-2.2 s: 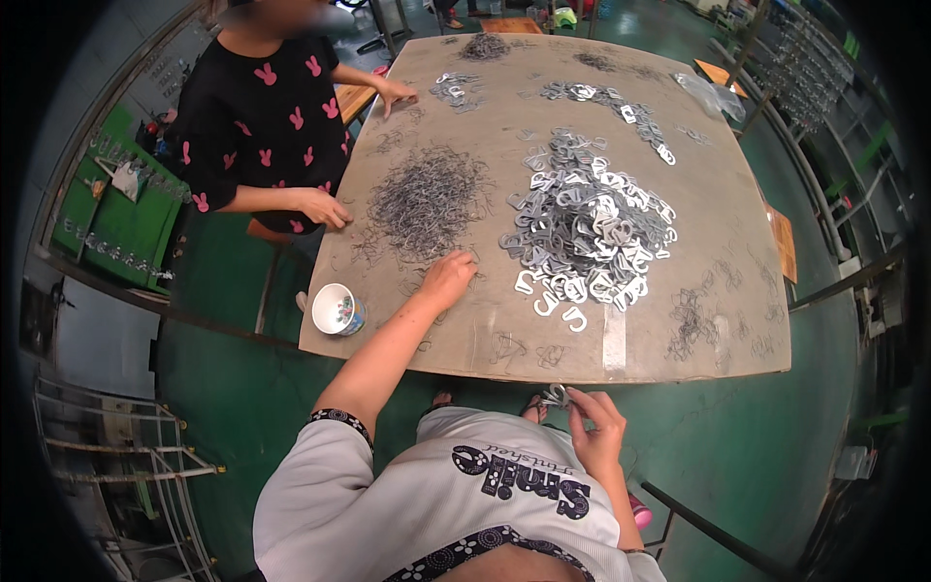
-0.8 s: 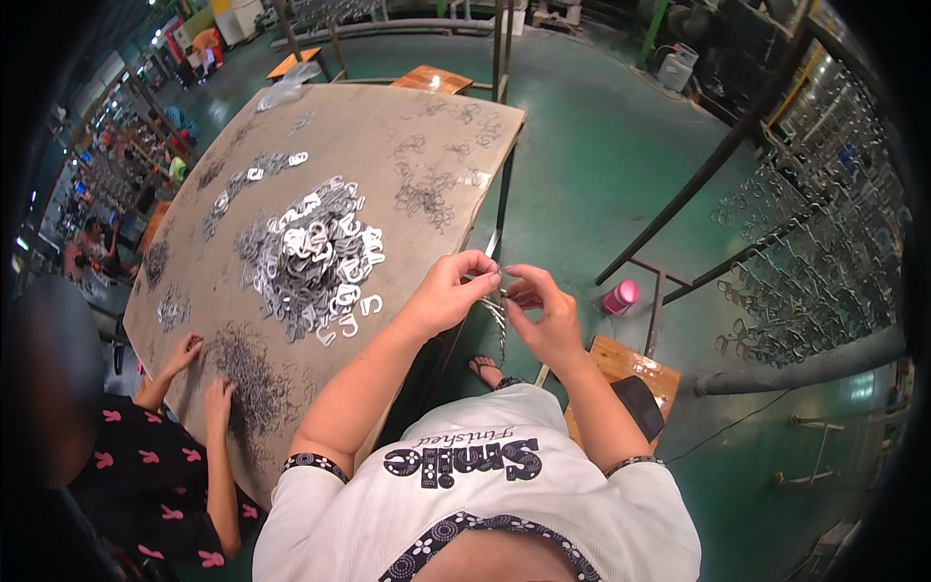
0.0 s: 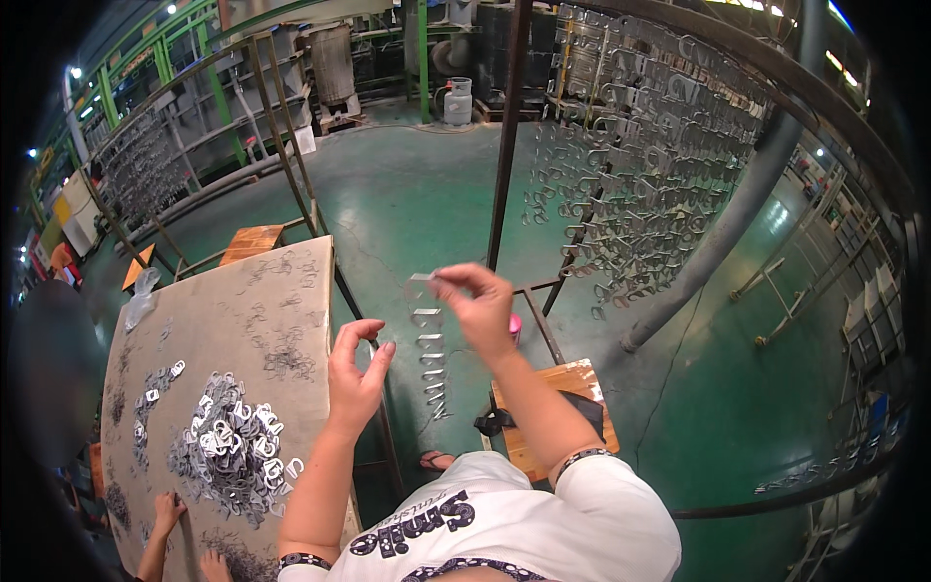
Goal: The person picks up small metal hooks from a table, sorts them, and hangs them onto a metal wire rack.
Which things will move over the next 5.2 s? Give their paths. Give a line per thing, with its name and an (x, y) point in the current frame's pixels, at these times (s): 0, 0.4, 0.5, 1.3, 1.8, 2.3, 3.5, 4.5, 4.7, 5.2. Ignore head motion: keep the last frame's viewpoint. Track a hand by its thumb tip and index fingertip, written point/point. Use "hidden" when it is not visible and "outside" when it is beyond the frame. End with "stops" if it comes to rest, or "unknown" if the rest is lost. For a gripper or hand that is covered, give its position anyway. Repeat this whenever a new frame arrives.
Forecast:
long chain of linked metal hooks: (429, 346) (493, 234) (500, 206) (564, 144) (656, 86) (692, 69) (683, 170) (581, 114) stops
left hand: (387, 348)/(379, 330) (360, 400)/(354, 391) (356, 413)/(350, 405) (359, 442)/(354, 432) (511, 270)/(510, 264) (702, 69)/(705, 70) (548, 199)/(556, 189) (345, 443)/(340, 440) (340, 455)/(335, 453) (345, 447)/(341, 446)
right hand: (433, 284)/(436, 277) (514, 159)/(518, 154) (525, 136)/(529, 131) (608, 60)/(612, 62) (677, 75)/(682, 77) (712, 65)/(714, 70) (740, 73)/(742, 77) (550, 159)/(557, 156) (508, 177)/(514, 169) (371, 270)/(369, 261)

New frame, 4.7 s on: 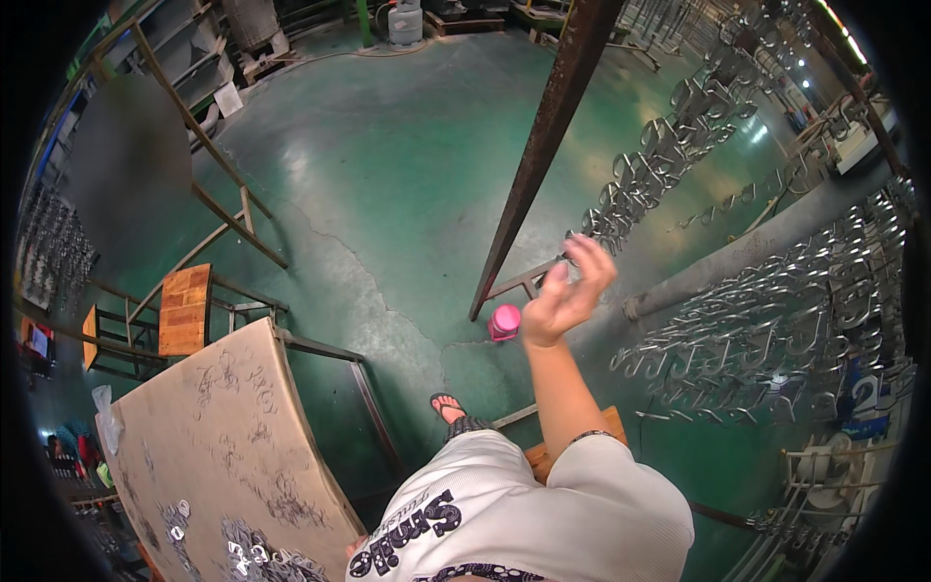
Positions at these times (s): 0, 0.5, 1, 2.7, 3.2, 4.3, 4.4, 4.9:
short chain of linked metal hooks: hidden hidden hidden outside outside (354, 580) (359, 579) (366, 543)
left hand: (370, 534)/(364, 531) (375, 535)/(371, 535) (381, 550)/(376, 550) outside outside outside (382, 579)/outside (317, 549)/(303, 541)
right hand: (553, 264)/(563, 245) (351, 440)/(344, 434) (349, 530)/(346, 528) outside (380, 581)/outside (353, 573)/(354, 567) (362, 574)/(361, 568) (371, 539)/(368, 537)

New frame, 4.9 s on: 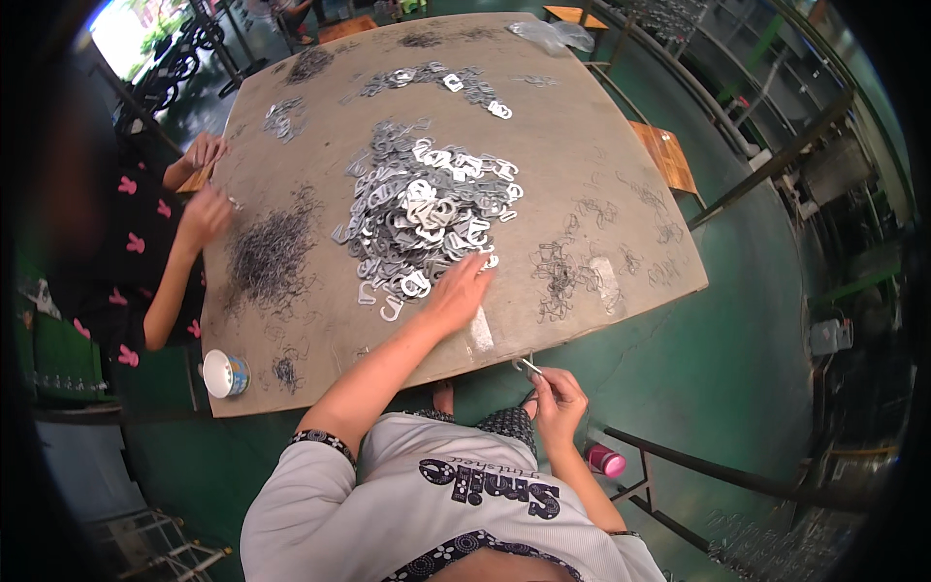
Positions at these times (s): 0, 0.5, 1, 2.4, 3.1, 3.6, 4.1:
short chain of linked metal hooks: (527, 367) (537, 380) (531, 375) (517, 397) (520, 396) (535, 375) (542, 380)
flat silver metal hook: hidden hidden (501, 304) (499, 304) (515, 299) (539, 369) (547, 379)
left hand: (483, 286)/(491, 270) (502, 293)/(505, 284) (518, 265)/(518, 263) (513, 399)/(521, 397) (517, 397)/(520, 396) (530, 389)/(531, 385) (519, 385)/(524, 377)
right hand: (536, 376)/(537, 371) (546, 390)/(547, 386) (541, 383)/(543, 377) (515, 319)/(511, 305) (524, 310)/(527, 305) (546, 385)/(547, 380) (552, 396)/(554, 388)

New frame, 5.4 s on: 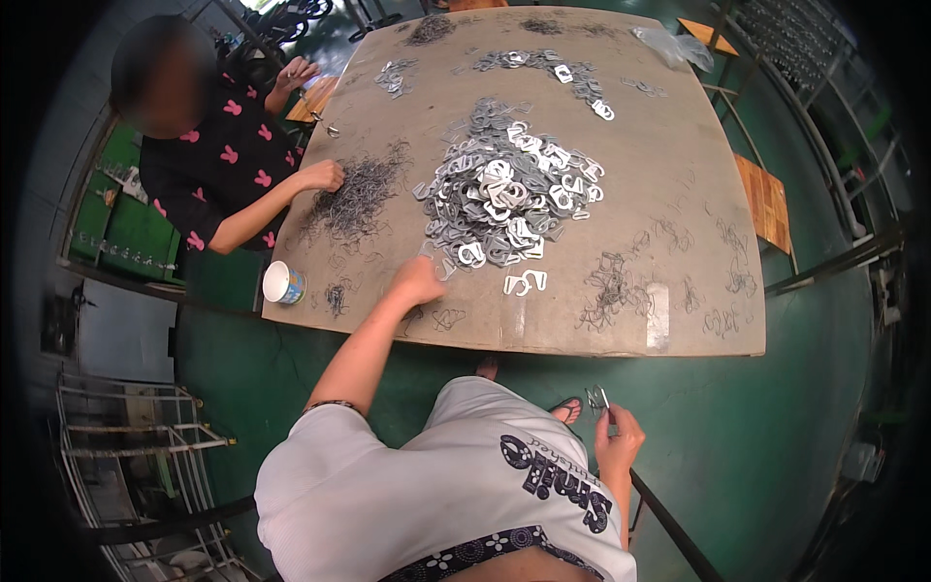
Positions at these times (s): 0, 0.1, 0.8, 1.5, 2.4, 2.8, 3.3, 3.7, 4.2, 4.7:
short chain of linked metal hooks: (598, 399) (598, 396) (620, 399) (628, 399) (608, 388) (617, 391) (636, 402) (638, 407) (630, 395) (608, 388)
left hand: (446, 288)/(434, 284) (421, 298)/(411, 293) (674, 300)/(685, 290) (674, 297)/(673, 295) (467, 305)/(465, 301) (451, 306)/(454, 301) (679, 305)/(678, 304) (706, 315)/(703, 314) (645, 286)/(643, 281) (387, 304)/(380, 302)
right hand: (606, 413)/(608, 406) (607, 409)/(608, 403) (621, 411)/(625, 406) (630, 411)/(633, 406) (619, 406)/(620, 400) (622, 405)/(625, 400) (636, 413)/(640, 410) (638, 422)/(642, 417) (633, 414)/(637, 407) (618, 400)/(619, 394)

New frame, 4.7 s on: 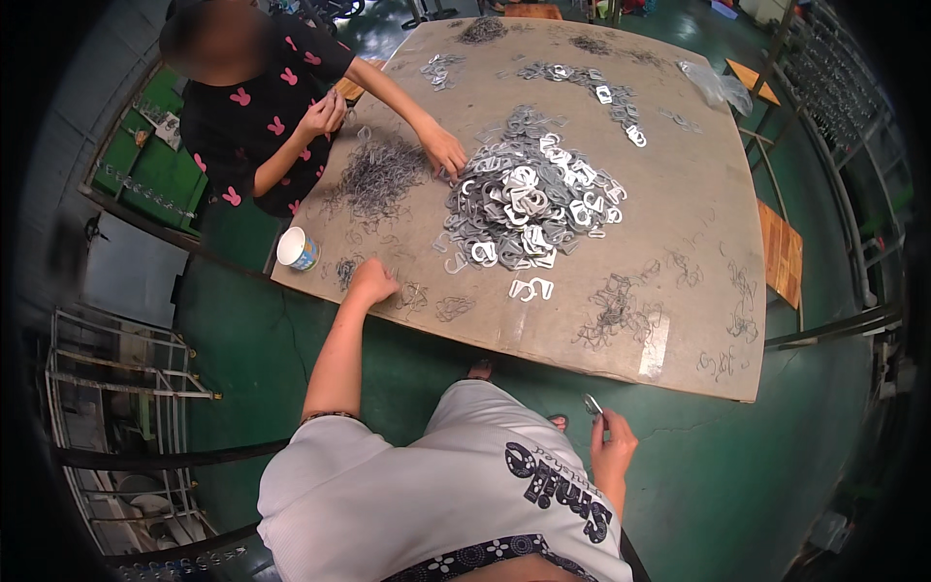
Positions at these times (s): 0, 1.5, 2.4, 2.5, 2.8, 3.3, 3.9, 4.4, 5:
short chain of linked metal hooks: (594, 406) (566, 390) (570, 385) (572, 384) (571, 380) (567, 382) (554, 383) (529, 389) (541, 386)
flat silver metal hook: (541, 288) (541, 288) (541, 288) (541, 288) (541, 288) (541, 288) (541, 288) (541, 288) (558, 339)
left hand: (395, 286)/(388, 284) (583, 331)/(585, 327) (585, 324)/(584, 321) (573, 322)/(573, 317) (563, 319)/(561, 320) (558, 381)/(561, 375) (548, 376)/(552, 373) (524, 387)/(530, 385) (535, 384)/(541, 380)
right hand: (601, 420)/(603, 414) (575, 405)/(579, 398) (575, 401)/(579, 392) (577, 400)/(582, 391) (577, 396)/(581, 387) (567, 393)/(572, 379) (554, 394)/(559, 380) (551, 302)/(557, 285) (562, 350)/(570, 343)

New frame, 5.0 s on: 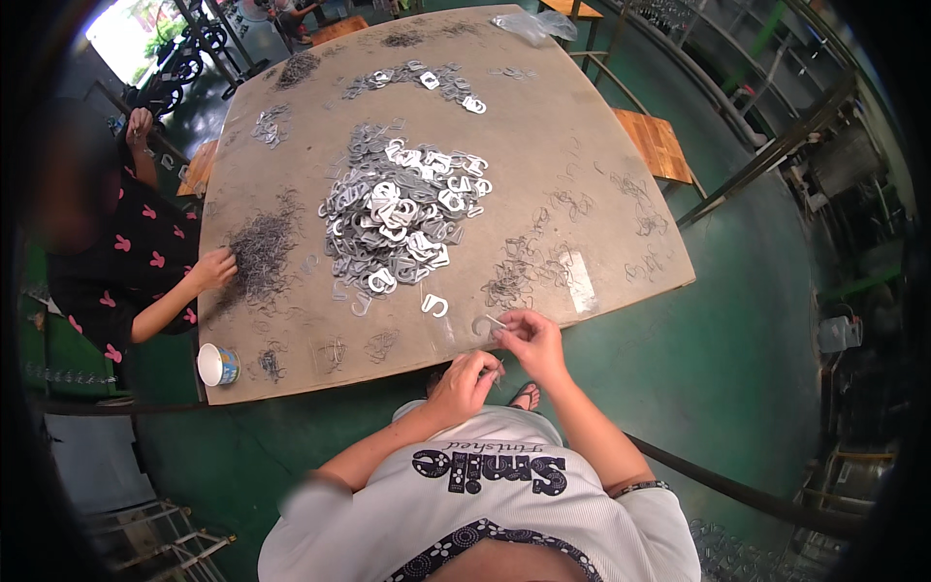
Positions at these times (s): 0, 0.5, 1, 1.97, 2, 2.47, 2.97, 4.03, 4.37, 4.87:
short chain of linked metal hooks: (496, 374) (517, 373) (541, 363) (532, 363) (531, 362) (524, 359) (498, 376) (519, 361) (536, 354) (545, 354)
flat silver metal hook: (487, 326) (524, 355) (544, 359) hidden hidden hidden hidden hidden hidden hidden
flat silver metal hook: (435, 306) (435, 306) (435, 306) (435, 306) (435, 306) (435, 306) (435, 306) (529, 341) (542, 345) (553, 349)
left hand: (490, 376)/(493, 369) (509, 380)/(515, 367) (491, 313)/(495, 288) (505, 303)/(502, 299) (504, 305)/(501, 300) (515, 361)/(514, 357) (491, 380)/(491, 376) (514, 373)/(517, 366) (526, 371)/(528, 364) (514, 322)/(513, 320)
right hand: (496, 332)/(500, 323) (533, 361)/(536, 352) (551, 368)/(554, 360) (542, 368)/(543, 355) (542, 367)/(543, 353) (524, 367)/(534, 339) (498, 337)/(498, 314) (536, 345)/(534, 340) (547, 352)/(544, 345) (554, 360)/(554, 353)

